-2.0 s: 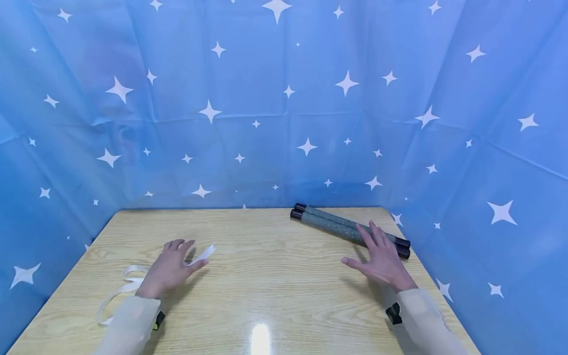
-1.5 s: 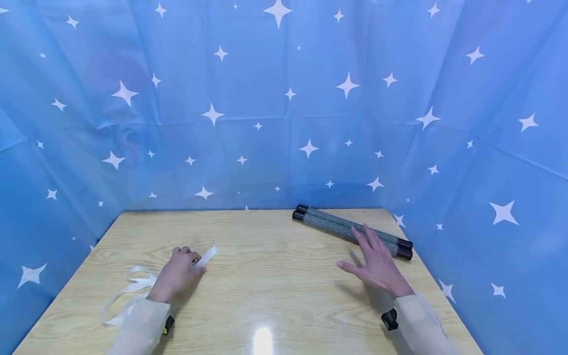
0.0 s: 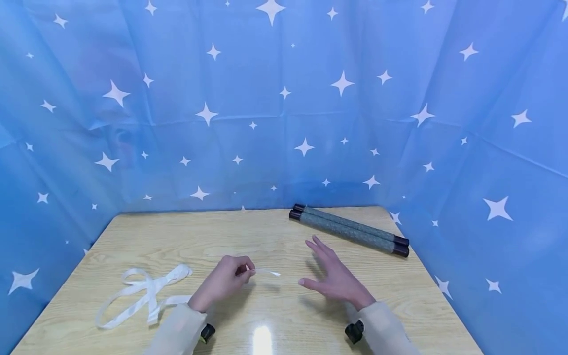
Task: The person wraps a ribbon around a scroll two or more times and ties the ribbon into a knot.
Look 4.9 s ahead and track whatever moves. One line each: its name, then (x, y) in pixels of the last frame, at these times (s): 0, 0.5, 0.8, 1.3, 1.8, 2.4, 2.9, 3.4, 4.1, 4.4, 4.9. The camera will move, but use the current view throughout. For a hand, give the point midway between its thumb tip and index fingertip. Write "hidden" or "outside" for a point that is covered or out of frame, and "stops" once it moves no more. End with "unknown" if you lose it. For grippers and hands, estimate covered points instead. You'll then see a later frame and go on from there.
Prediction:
white ribbon: (151, 287) (152, 287) (153, 288) (154, 287) (160, 283) (232, 280) (247, 273) (255, 271) (265, 272) (264, 273) (264, 279)
left hand: (261, 274) (279, 283) (284, 286) (277, 289) (259, 288) (233, 287) (215, 283) (198, 283) (181, 283) (177, 284) (174, 289)
right hand: (310, 260) (292, 271) (290, 288) (301, 280) (319, 274) (338, 267) (365, 264) (386, 260) (407, 266) (415, 274) (415, 276)

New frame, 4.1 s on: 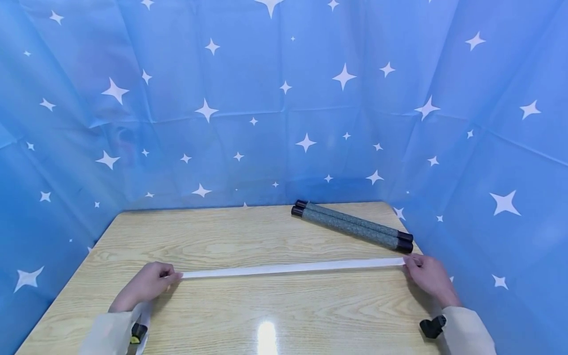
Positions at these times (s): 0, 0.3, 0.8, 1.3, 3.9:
right hand: (411, 262) (419, 270) (419, 273) (425, 259) (342, 221)

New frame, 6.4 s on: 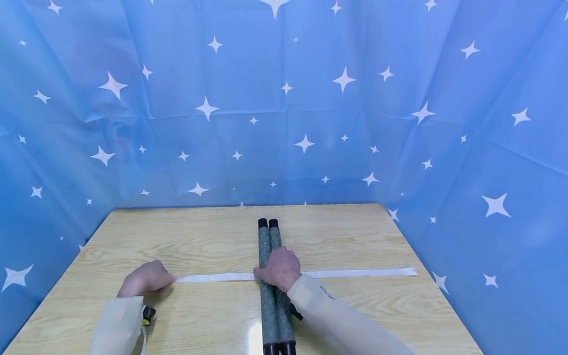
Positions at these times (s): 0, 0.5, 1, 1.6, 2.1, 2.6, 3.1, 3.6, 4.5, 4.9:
right hand: (270, 274) (271, 273) (281, 254) (305, 261) (309, 275) (312, 280) (321, 271) (342, 265) (399, 245) (414, 244)

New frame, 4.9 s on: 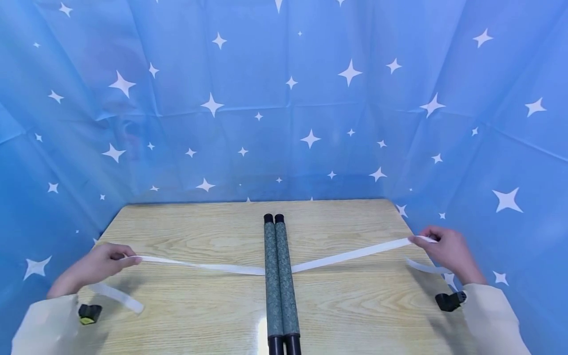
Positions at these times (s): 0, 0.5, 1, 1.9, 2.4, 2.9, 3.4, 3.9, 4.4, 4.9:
white ribbon: (259, 271) (259, 272) (259, 272) (259, 272) (259, 272) (260, 269) (261, 270) (262, 269) (292, 238) (281, 243)
left hand: (145, 262) (115, 258) (151, 249) (215, 275) (213, 273) (222, 251) (237, 235) (263, 229) (283, 238) (290, 246)
right hand: (421, 241) (419, 246) (408, 240) (379, 265) (376, 264) (362, 244) (346, 234) (325, 226) (300, 230) (288, 240)

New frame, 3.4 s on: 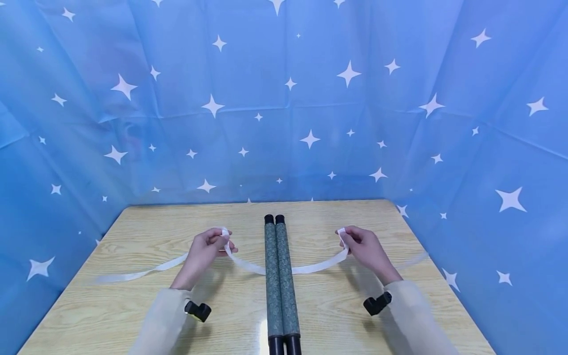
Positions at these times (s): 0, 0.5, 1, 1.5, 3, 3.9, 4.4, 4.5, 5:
white ribbon: (262, 270) (263, 270) (292, 239) (281, 243) (284, 247) (284, 254) (280, 255) stops
left hand: (237, 235) (263, 230) (283, 239) (290, 247) (278, 243) (282, 243) (283, 238) stops
right hand: (346, 234) (325, 227) (299, 230) (288, 240) (331, 238) (291, 245) (285, 244) stops

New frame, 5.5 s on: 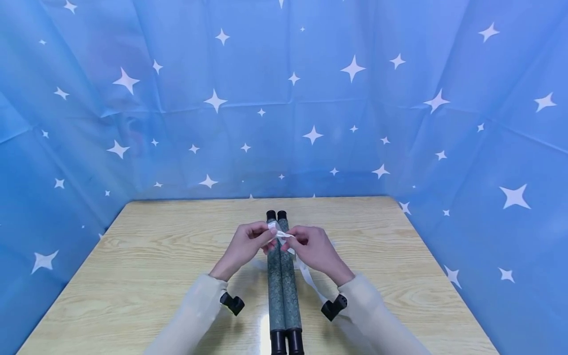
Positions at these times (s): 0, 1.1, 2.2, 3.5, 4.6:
white ribbon: (283, 237) (284, 238) (283, 240) (281, 257) (281, 258)
left hand: (283, 233) (265, 220) (217, 215) (166, 247) (143, 263)
right hand: (291, 237) (317, 234) (358, 228) (385, 245) (400, 248)

